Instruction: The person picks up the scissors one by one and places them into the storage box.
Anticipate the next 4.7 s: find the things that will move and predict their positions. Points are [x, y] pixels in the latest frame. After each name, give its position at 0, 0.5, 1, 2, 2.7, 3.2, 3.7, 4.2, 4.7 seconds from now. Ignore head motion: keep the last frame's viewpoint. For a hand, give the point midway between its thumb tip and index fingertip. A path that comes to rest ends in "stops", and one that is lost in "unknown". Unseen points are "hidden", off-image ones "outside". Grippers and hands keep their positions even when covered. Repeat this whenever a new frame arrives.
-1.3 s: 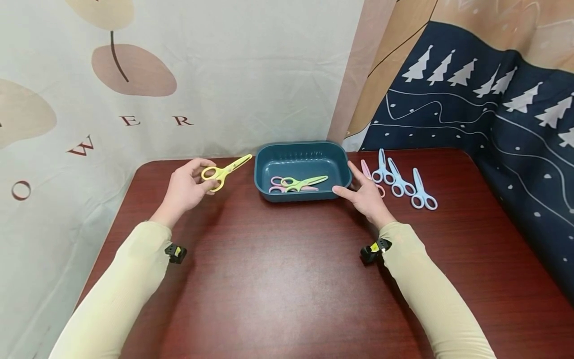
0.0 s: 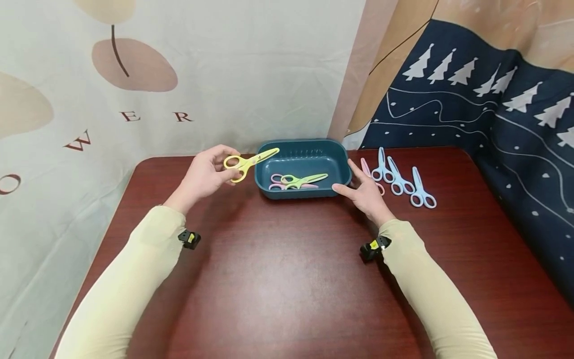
yellow scissors: [248, 163] [258, 161] [264, 159] [274, 155] [282, 152] [288, 150] [301, 151] [309, 156] [313, 159]
left hand: [232, 166] [242, 164] [248, 162] [257, 157] [265, 152] [271, 149] [284, 149] [292, 152] [298, 155]

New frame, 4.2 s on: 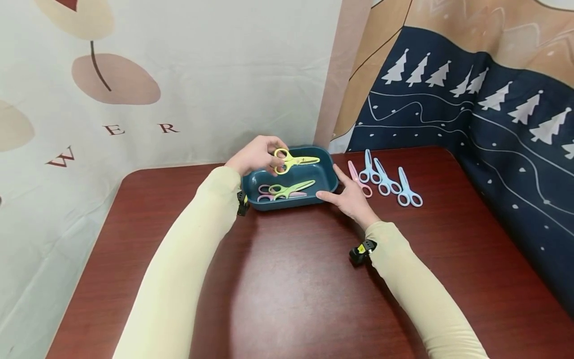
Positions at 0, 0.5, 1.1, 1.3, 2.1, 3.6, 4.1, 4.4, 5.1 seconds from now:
yellow scissors: [294, 161] [299, 163] [298, 169] [298, 169] [295, 173] stops
left hand: [278, 158] [285, 160] [283, 164] [282, 165] [277, 165] [235, 167] [238, 177] [245, 180] [245, 180]

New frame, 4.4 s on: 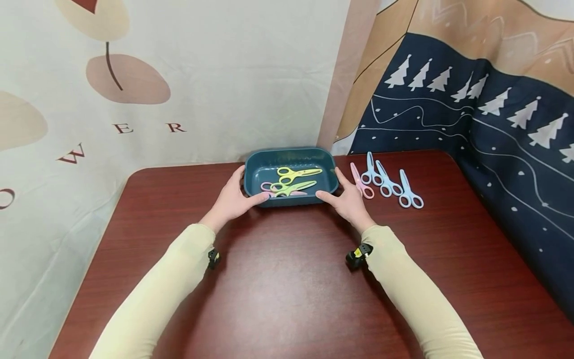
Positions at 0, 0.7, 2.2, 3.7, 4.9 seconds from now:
right hand: [320, 179] [320, 179] [359, 185] stops

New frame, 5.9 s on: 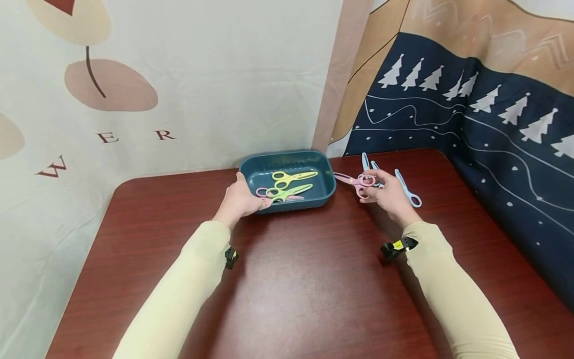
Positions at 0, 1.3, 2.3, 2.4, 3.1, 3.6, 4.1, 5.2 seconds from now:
pink scissors: [355, 182] [355, 169] [343, 165] [341, 164] [334, 161] [327, 158] [319, 157] [302, 155]
right hand: [356, 181] [357, 170] [345, 164] [344, 164] [337, 158] [331, 156] [323, 153] [305, 149]

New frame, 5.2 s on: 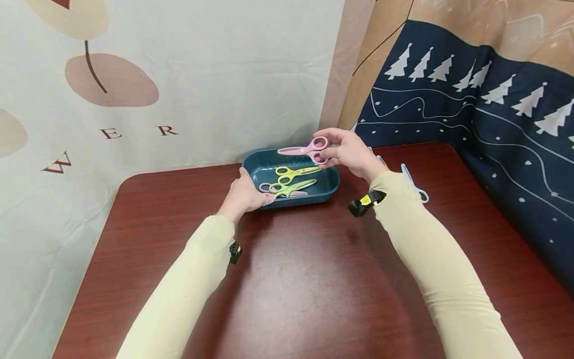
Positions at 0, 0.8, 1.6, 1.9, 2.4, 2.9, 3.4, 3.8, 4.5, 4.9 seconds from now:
pink scissors: [305, 151] [298, 153] [295, 157] [294, 158] [294, 161] [294, 163] [296, 167] [295, 169] [286, 172] [286, 172]
right hand: [309, 145] [301, 145] [298, 149] [296, 151] [296, 153] [296, 155] [298, 160] [300, 162] [303, 158] [306, 157]

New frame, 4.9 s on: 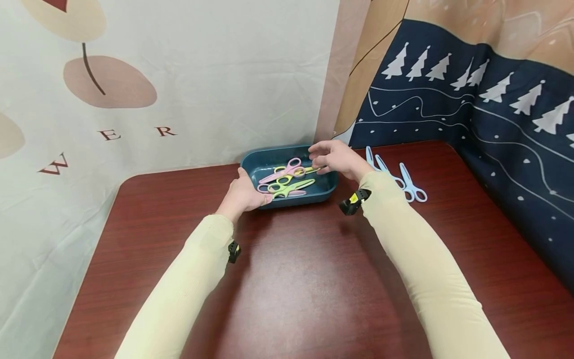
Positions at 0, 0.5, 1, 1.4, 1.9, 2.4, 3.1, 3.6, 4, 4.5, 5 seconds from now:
right hand: [304, 157] [308, 155] [324, 155] [337, 158] [352, 155] [361, 156] [369, 160] [371, 163] [371, 166] [367, 169] [364, 169]

